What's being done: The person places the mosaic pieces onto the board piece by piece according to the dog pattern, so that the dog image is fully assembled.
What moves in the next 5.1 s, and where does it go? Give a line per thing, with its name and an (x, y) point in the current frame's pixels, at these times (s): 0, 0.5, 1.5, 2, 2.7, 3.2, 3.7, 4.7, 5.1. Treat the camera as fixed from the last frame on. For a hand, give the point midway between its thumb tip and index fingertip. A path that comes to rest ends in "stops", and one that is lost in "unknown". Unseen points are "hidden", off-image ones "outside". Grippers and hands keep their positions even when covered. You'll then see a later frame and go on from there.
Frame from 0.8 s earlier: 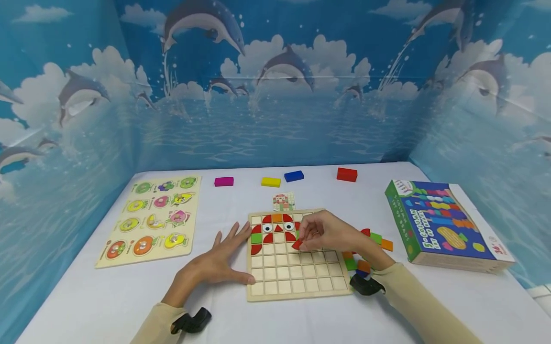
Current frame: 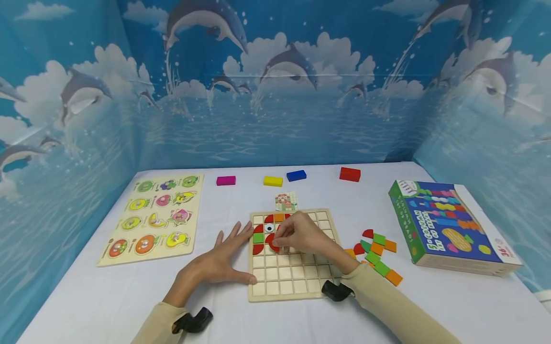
orange square tile: (350, 252) (350, 252) (350, 252) (350, 252) (350, 252) (350, 252) (351, 255) (289, 247) (283, 248)
right hand: (283, 245) (280, 245) (274, 256) (292, 236) (365, 232) (356, 253) (356, 253) (298, 244) (292, 245)

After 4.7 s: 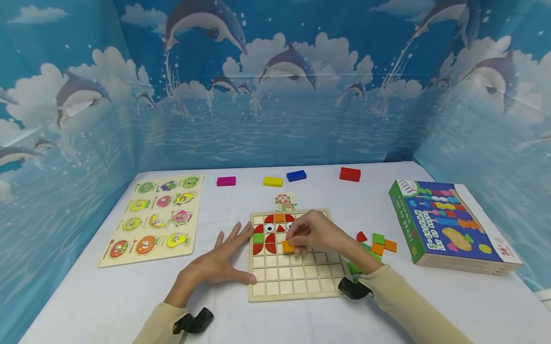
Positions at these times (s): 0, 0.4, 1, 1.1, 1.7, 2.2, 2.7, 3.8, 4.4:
red quarter-circle tile: (362, 237) (362, 237) (362, 237) (362, 237) (362, 237) (362, 237) (363, 237) (349, 233) (322, 237)
right hand: (297, 244) (292, 245) (293, 245) (293, 246) (293, 247) (333, 230) (361, 234) (354, 232) (328, 238)

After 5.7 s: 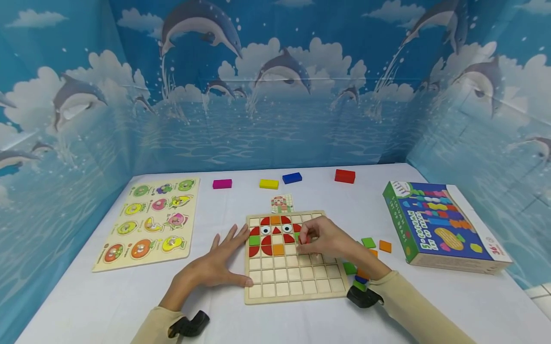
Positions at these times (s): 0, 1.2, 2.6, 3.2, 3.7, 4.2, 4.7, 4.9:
red quarter-circle tile: (303, 241) (298, 243) (289, 248) stops
right hand: (308, 247) (305, 248) (297, 246) (302, 238) (308, 233) (301, 253) (276, 247) (273, 249)

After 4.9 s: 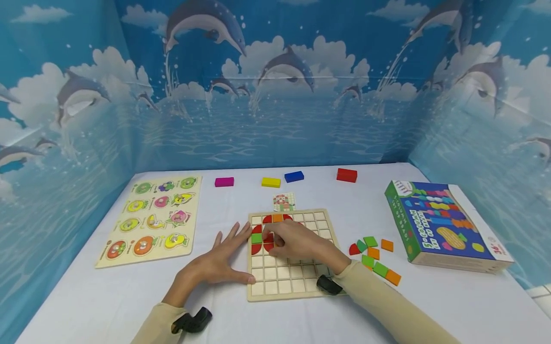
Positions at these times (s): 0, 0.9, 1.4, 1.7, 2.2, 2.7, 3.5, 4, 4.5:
red quarter-circle tile: (355, 249) (355, 249) (353, 249) (354, 248) (355, 249) (351, 239) (306, 240) (307, 244) (307, 247)
right hand: (275, 247) (343, 245) (358, 250) (360, 251) (360, 252) (351, 243) (316, 245) (311, 249) (317, 248)

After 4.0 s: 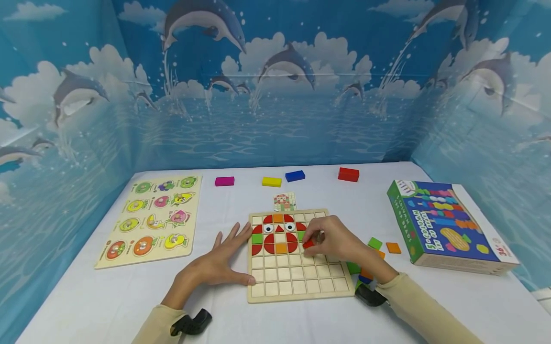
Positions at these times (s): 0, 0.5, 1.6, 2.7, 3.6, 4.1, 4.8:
green square tile: (375, 244) (375, 244) (375, 244) (376, 245) (373, 243) (365, 240) (302, 249)
right hand: (312, 250) (318, 250) (318, 246) (379, 251) (379, 244) (369, 241) (309, 248)

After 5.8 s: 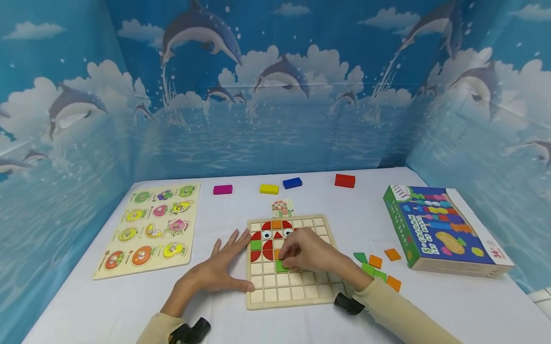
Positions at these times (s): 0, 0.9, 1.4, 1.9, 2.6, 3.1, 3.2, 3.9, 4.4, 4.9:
green square tile: (351, 273) (351, 273) (350, 273) (351, 273) (327, 271) (286, 278) stops
right hand: (290, 263) (346, 267) (358, 273) (358, 273) (333, 265) (294, 273) (293, 273) (291, 274) (292, 279) (292, 271)

